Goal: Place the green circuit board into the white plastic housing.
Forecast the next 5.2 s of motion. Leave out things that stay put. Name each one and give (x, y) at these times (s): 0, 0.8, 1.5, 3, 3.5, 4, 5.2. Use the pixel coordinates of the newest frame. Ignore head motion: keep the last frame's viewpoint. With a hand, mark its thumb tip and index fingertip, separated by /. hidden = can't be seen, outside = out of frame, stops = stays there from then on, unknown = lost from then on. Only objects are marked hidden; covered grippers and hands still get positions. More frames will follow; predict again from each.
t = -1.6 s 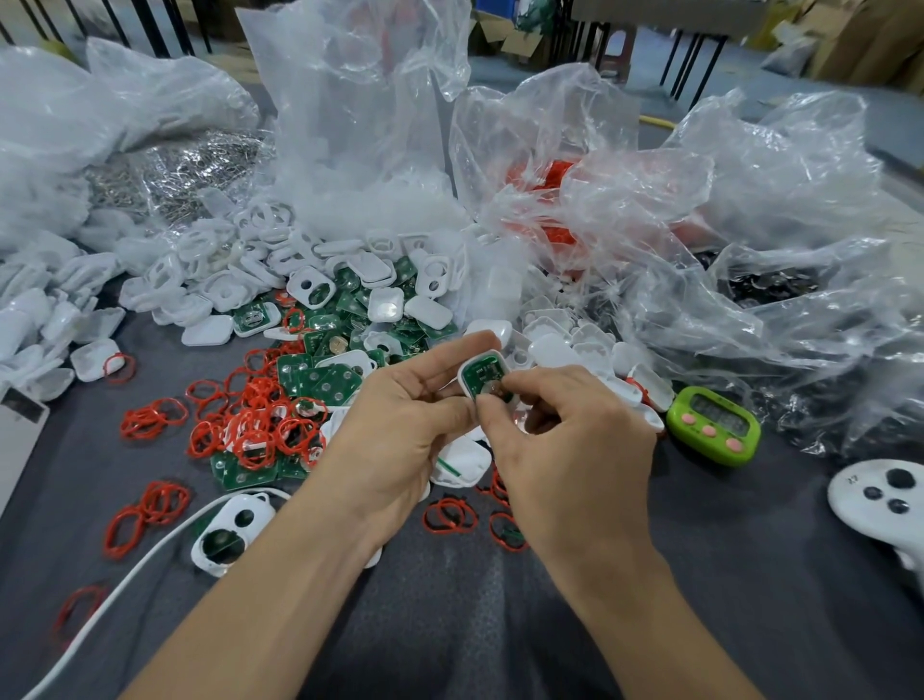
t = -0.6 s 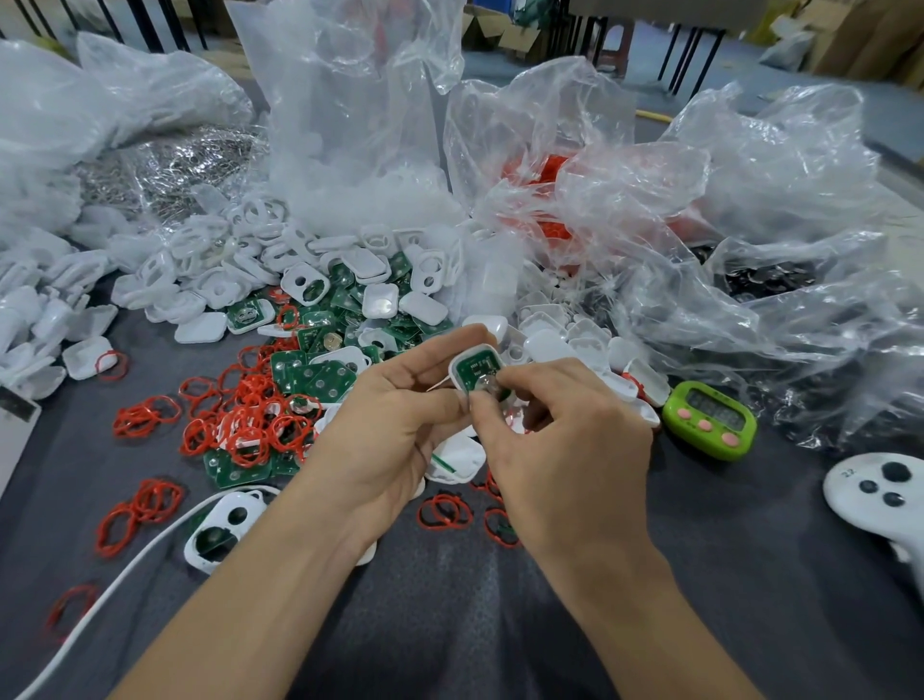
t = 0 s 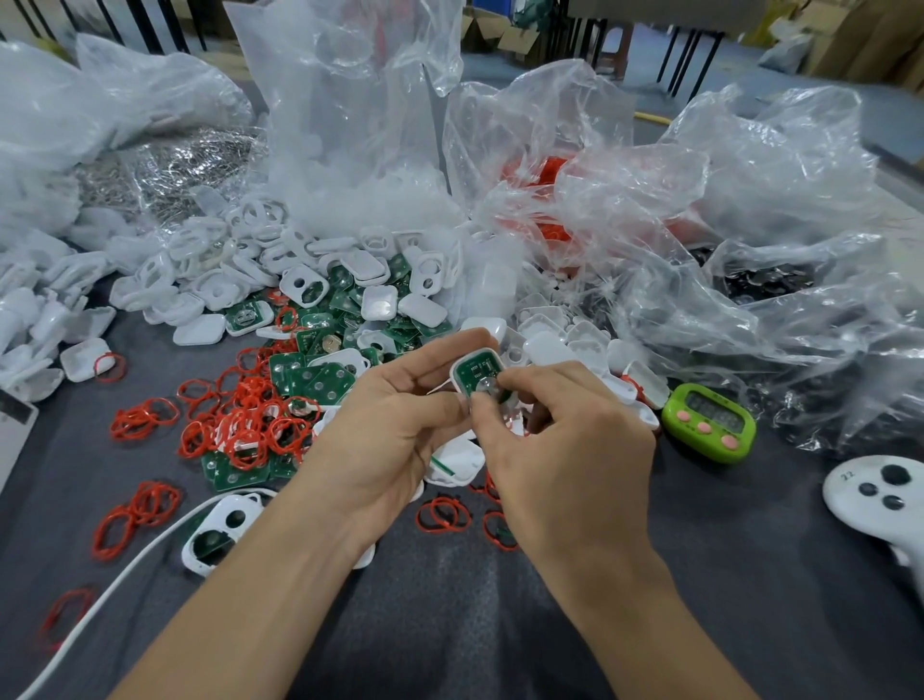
white plastic housing: (478, 375) (476, 383) (486, 397) (473, 394) (480, 408) stops
green circuit board with coin cell: (479, 375) (476, 377) (488, 391) (514, 374) (487, 397) stops
left hand: (473, 413)/(489, 345) (481, 393)/(496, 332) (475, 396)/(508, 348) (462, 391)/(497, 338) (477, 409)/(509, 359) (475, 407)/(504, 355) (475, 408)/(506, 363)
right hand: (479, 389)/(497, 373) (493, 379)/(507, 374) (489, 401)/(492, 386) (507, 408)/(522, 374) (490, 414)/(496, 393) (491, 409)/(498, 394) (493, 405)/(486, 391)

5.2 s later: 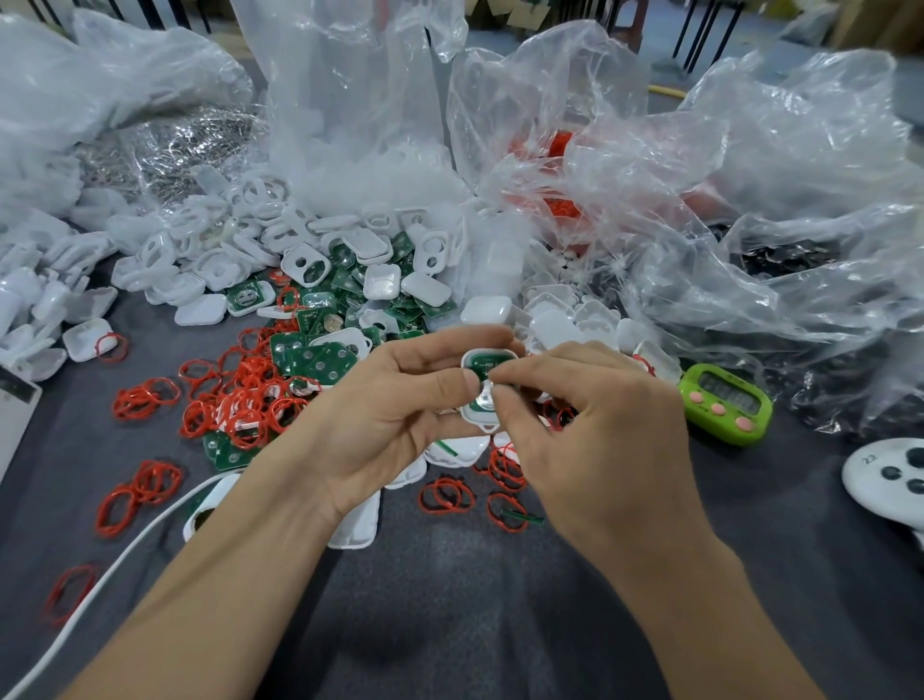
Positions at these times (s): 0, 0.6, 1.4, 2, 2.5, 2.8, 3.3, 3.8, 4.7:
left hand: (480, 387)/(512, 340) (485, 385)/(510, 341) (494, 405)/(517, 343) (487, 383)/(515, 341) (489, 412)/(522, 346) (496, 398)/(517, 352) (500, 396)/(519, 363) (491, 384)/(520, 365) (481, 374)/(508, 353)
right hand: (498, 383)/(490, 369) (530, 364)/(513, 353) (512, 379)/(521, 379) (517, 374)/(511, 376) (513, 370)/(517, 380) (512, 374)/(516, 382) (516, 376)/(524, 384) (516, 375)/(508, 382) (504, 383)/(494, 371)

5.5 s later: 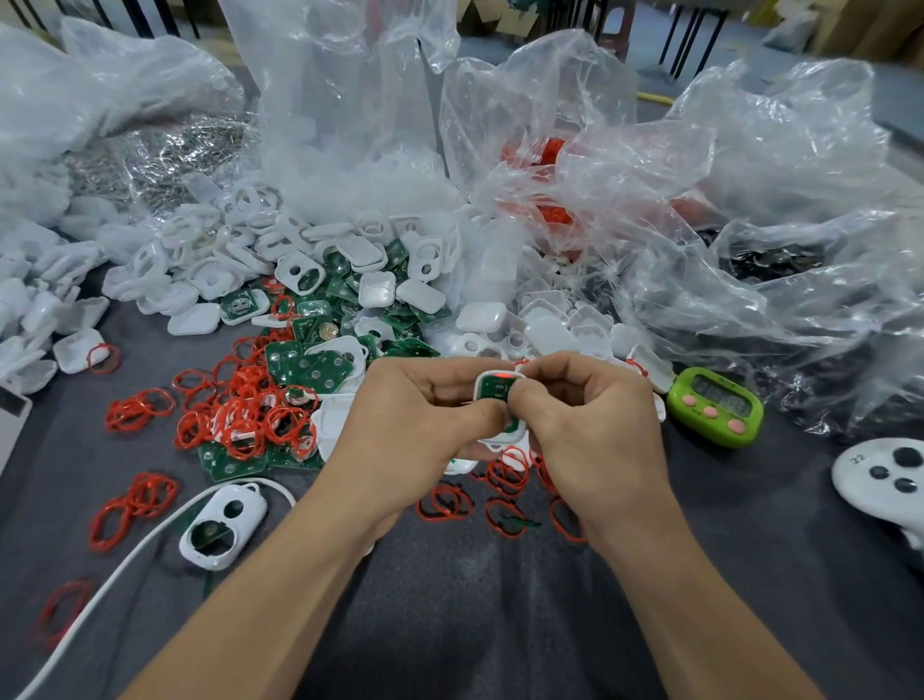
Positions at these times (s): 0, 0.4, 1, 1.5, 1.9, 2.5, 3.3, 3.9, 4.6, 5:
white plastic housing: (500, 407) (503, 408) (498, 412) (496, 392) (496, 395) (487, 407) (495, 392) (492, 377) (500, 383) (505, 372)
green circuit board with coin cell: (500, 398) (501, 399) (496, 407) (495, 385) (496, 388) (489, 401) (496, 385) (492, 371) (501, 377) (509, 367)
left hand: (507, 411)/(524, 371) (512, 411)/(523, 370) (506, 419)/(527, 377) (500, 405)/(516, 364) (500, 402)/(513, 362) (480, 393)/(505, 367) (486, 386)/(509, 360) (492, 381)/(498, 349) (480, 404)/(494, 366) (478, 392)/(488, 361)
right hand: (514, 386)/(505, 382) (514, 386)/(510, 393) (495, 388)/(506, 393) (499, 388)/(495, 379) (509, 383)/(494, 374) (498, 386)/(484, 365) (507, 374)/(498, 356) (511, 379)/(512, 357) (492, 394)/(511, 390) (500, 376)/(517, 364)

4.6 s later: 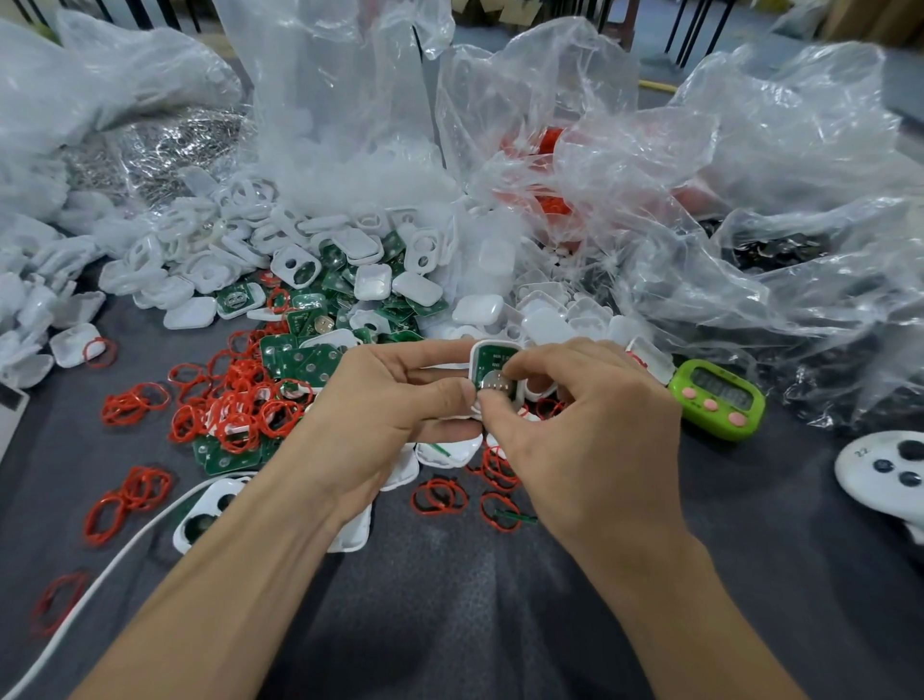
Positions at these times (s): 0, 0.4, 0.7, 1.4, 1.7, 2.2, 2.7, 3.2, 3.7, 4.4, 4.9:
white plastic housing: (495, 375) (499, 365) (498, 365) (495, 366) (492, 368) (489, 352) (498, 382) (478, 396) (488, 392) (477, 398) (482, 385)
green circuit board with coin cell: (495, 369) (502, 359) (498, 359) (497, 361) (501, 359) (548, 373) hidden hidden hidden hidden hidden
left hand: (475, 397)/(488, 359) (471, 385)/(483, 353) (472, 384)/(479, 350) (469, 382)/(471, 353) (473, 385)/(477, 357) (458, 365)/(463, 339) (482, 375)/(488, 353) (486, 368)/(474, 361) (479, 387)/(488, 369) (483, 384)/(479, 368) (486, 358)/(484, 339)
right hand: (486, 387)/(505, 382) (494, 368)/(510, 356) (486, 367)/(504, 362) (485, 379)/(498, 355) (488, 376)/(500, 362) (543, 389)/(555, 387) (508, 353)/(498, 361) (490, 372)/(478, 362) (497, 365)/(481, 365) (490, 372)/(476, 371) (499, 378)/(480, 366)

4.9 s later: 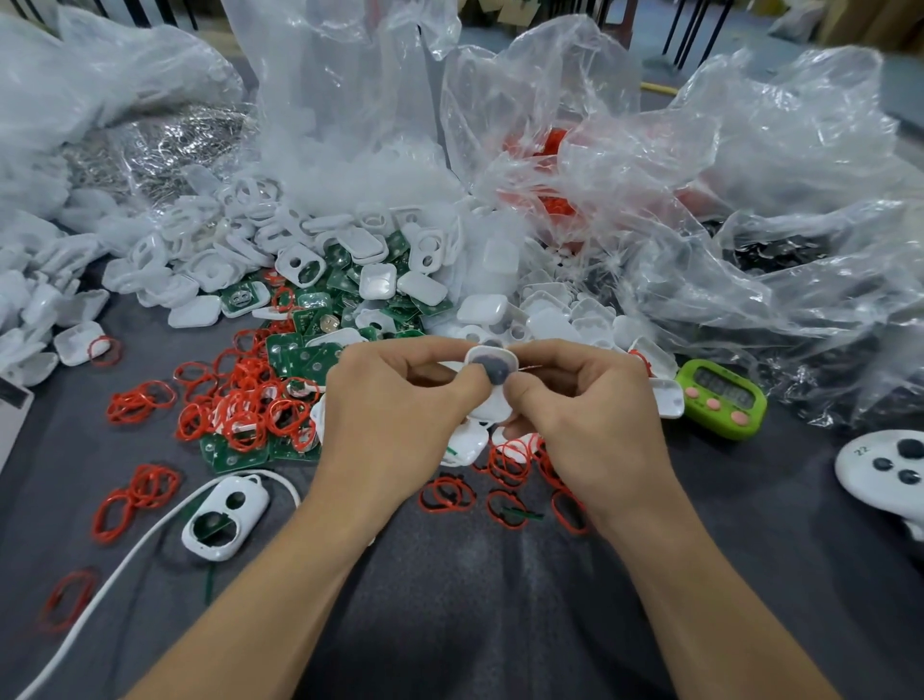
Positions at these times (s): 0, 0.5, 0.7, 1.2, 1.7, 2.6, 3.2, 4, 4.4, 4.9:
white plastic housing: (491, 384) (493, 399) (497, 393) (519, 378) (506, 367) (485, 363) (479, 356) (484, 354) (477, 344) (497, 385)
green circuit board with coin cell: hidden hidden hidden hidden (550, 392) (533, 422) (548, 431) (540, 406) (544, 408) (509, 380)
left hand: (496, 357)/(493, 338) (490, 370)/(498, 345) (489, 368)/(503, 353) (504, 437)/(526, 332) (498, 427)/(522, 318) (479, 414)/(494, 314) (472, 411)/(486, 312) (484, 416)/(498, 315) (476, 407)/(488, 302) (474, 431)/(516, 339)
right hand: (507, 377)/(489, 365) (502, 371)/(497, 370) (503, 368)/(500, 372) (532, 345)/(521, 338) (569, 391)/(558, 376) (574, 407)/(543, 388) (545, 447)/(508, 386) (535, 395)/(534, 383) (548, 398)/(548, 393) (525, 368)/(527, 367)

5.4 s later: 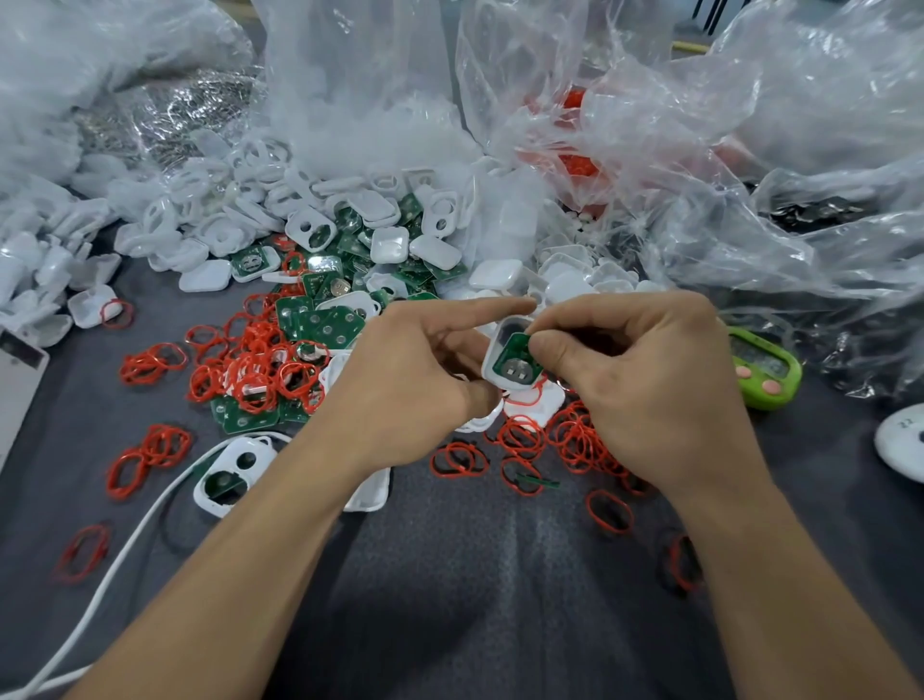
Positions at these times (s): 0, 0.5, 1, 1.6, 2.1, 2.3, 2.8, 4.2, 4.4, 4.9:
green circuit board with coin cell: (518, 359) (521, 357) (522, 357) (523, 357) (525, 357) (526, 355) (524, 339) (529, 351) (527, 349) (520, 346)
left hand: (485, 400)/(534, 309) (505, 406)/(547, 317) (501, 409)/(537, 321) (496, 407)/(536, 323) (502, 409)/(542, 325) (507, 410)/(546, 323) (506, 401)/(526, 311) (506, 405)/(539, 322) (505, 402)/(539, 322) (508, 353)/(533, 324)
right hand: (530, 334)/(525, 336) (531, 328)/(529, 316) (533, 329)/(532, 318) (538, 329)/(533, 319) (534, 328)/(534, 324) (534, 328)/(539, 321) (572, 305)/(571, 286) (552, 338)/(539, 320) (557, 330)/(541, 322) (546, 325)/(530, 315)

